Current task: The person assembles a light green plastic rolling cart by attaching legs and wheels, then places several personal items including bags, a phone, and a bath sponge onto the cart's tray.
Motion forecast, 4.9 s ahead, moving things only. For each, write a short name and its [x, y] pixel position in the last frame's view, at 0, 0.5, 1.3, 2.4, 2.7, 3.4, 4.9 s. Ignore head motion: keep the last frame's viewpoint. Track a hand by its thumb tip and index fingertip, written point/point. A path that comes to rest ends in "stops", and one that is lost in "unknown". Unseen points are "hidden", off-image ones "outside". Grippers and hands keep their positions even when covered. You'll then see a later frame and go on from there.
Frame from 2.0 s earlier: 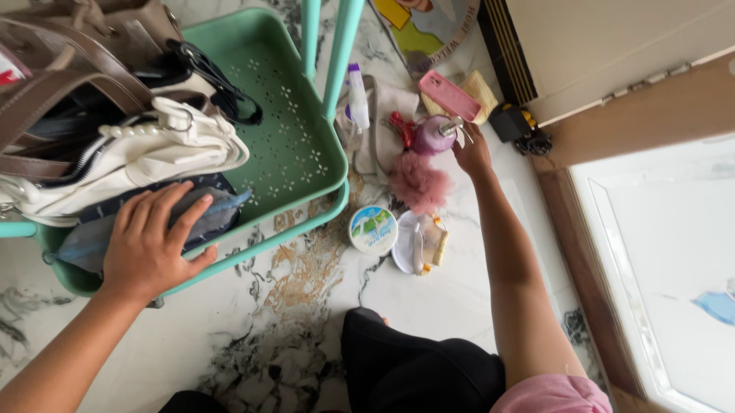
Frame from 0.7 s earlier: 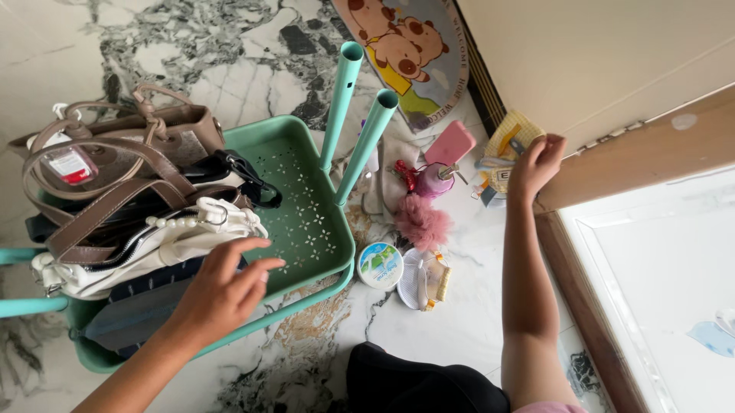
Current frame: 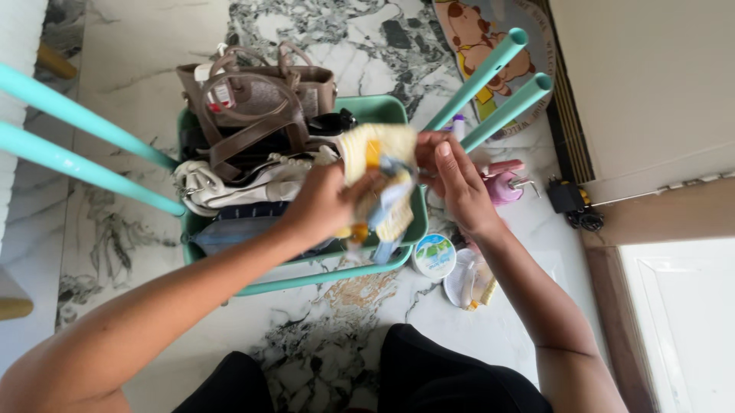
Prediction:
yellow gingham fabric pouch: [379, 184] [348, 135] [382, 106] [393, 120] [393, 120] hidden hidden
blue and yellow duck pouch: [471, 281] [471, 281] [471, 281] [495, 265] [476, 211] [402, 118] [428, 124]
pink mesh bath sponge: [500, 213] [500, 213] [500, 213] [500, 213] [500, 213] [500, 213] [397, 201]
left hand: [381, 175]/[383, 171] [358, 151]/[380, 137] [374, 124]/[365, 78] [362, 140]/[362, 114] [360, 147]/[363, 115] stops
right hand: [445, 149]/[424, 140] [357, 216]/[382, 150] [398, 124]/[391, 86] [490, 264]/[490, 248] [481, 212]/[480, 183] [395, 164]/[376, 125] [412, 211]/[396, 203]

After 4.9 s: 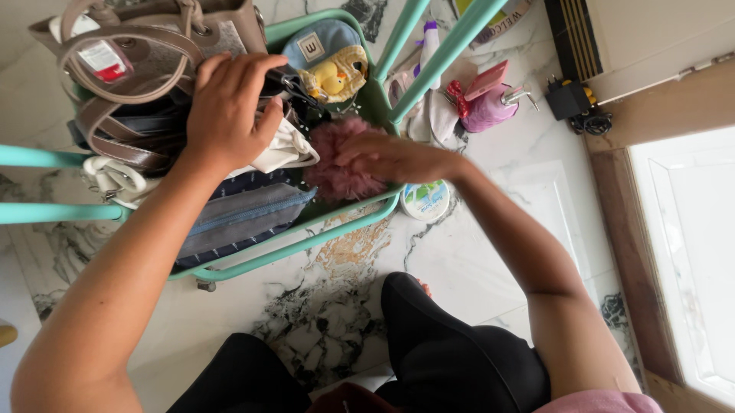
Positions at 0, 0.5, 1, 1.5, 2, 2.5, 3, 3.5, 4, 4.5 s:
pink mesh bath sponge: [342, 161] [350, 163] [372, 157] [342, 95] [325, 179] [329, 183] [311, 192] stops
round body scrub jar: [425, 198] [415, 201] [442, 173] [348, 166] [361, 155] [361, 155] [377, 157] [369, 185] [357, 167] [357, 167]
pink pump bottle: [490, 108] [490, 108] [490, 108] [490, 108] [490, 108] [490, 108] [490, 108] [495, 110] [497, 139] [355, 172]
left hand: [277, 100]/[279, 61] [297, 106]/[300, 75] [357, 175]/[368, 132] [329, 132]/[341, 64] [333, 199]/[334, 186] [333, 216]/[325, 195] [383, 154]/[382, 127] [376, 192]/[385, 149] [331, 140]/[346, 106] [350, 90]/[368, 111]
right hand: [365, 168]/[347, 161] [411, 233]/[404, 186] [442, 224]/[427, 134] [355, 196]/[331, 131] [411, 172]/[397, 145] [508, 104]/[508, 92] [439, 87]/[466, 54] [481, 120]/[535, 102] [496, 151]/[533, 121] [361, 210]/[357, 143]

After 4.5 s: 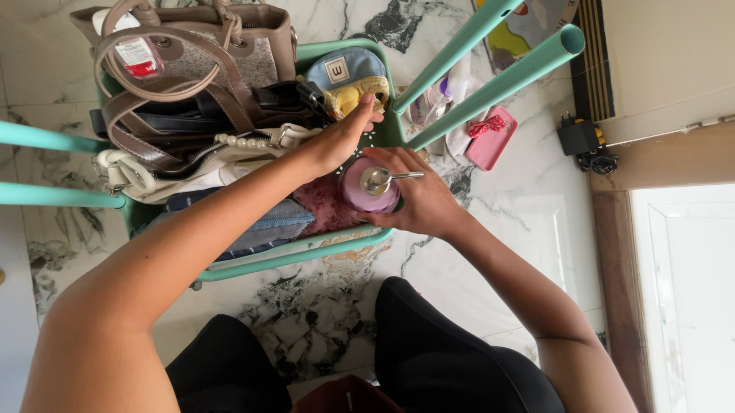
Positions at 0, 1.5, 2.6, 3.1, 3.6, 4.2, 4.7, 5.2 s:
pink pump bottle: [371, 185] [353, 192] stops
red polka-dot bow clip: [485, 126] [496, 115] [386, 38] [331, 63] [347, 59] [336, 59] [318, 78] [309, 80]
black power adapter with cord: [579, 139] [579, 139] [579, 139] [563, 110] [530, 115] [524, 147] stops
small yellow tube: [599, 135] [599, 135] [599, 135] [599, 135] [599, 135] [554, 110] outside [260, 98]
left hand: [366, 97]/[379, 118] [340, 36]/[374, 64] [353, 44]/[347, 39] [299, 78]/[303, 66] [324, 75]/[326, 60] [314, 69]/[322, 71] [286, 53]/[296, 49] [305, 98]/[297, 66]
right hand: [366, 218]/[369, 152] [490, 109]/[489, 104] [507, 113]/[508, 111] [568, 123]/[595, 110] [537, 117]/[535, 121] [541, 119]/[566, 122] outside [310, 59]/[301, 50]

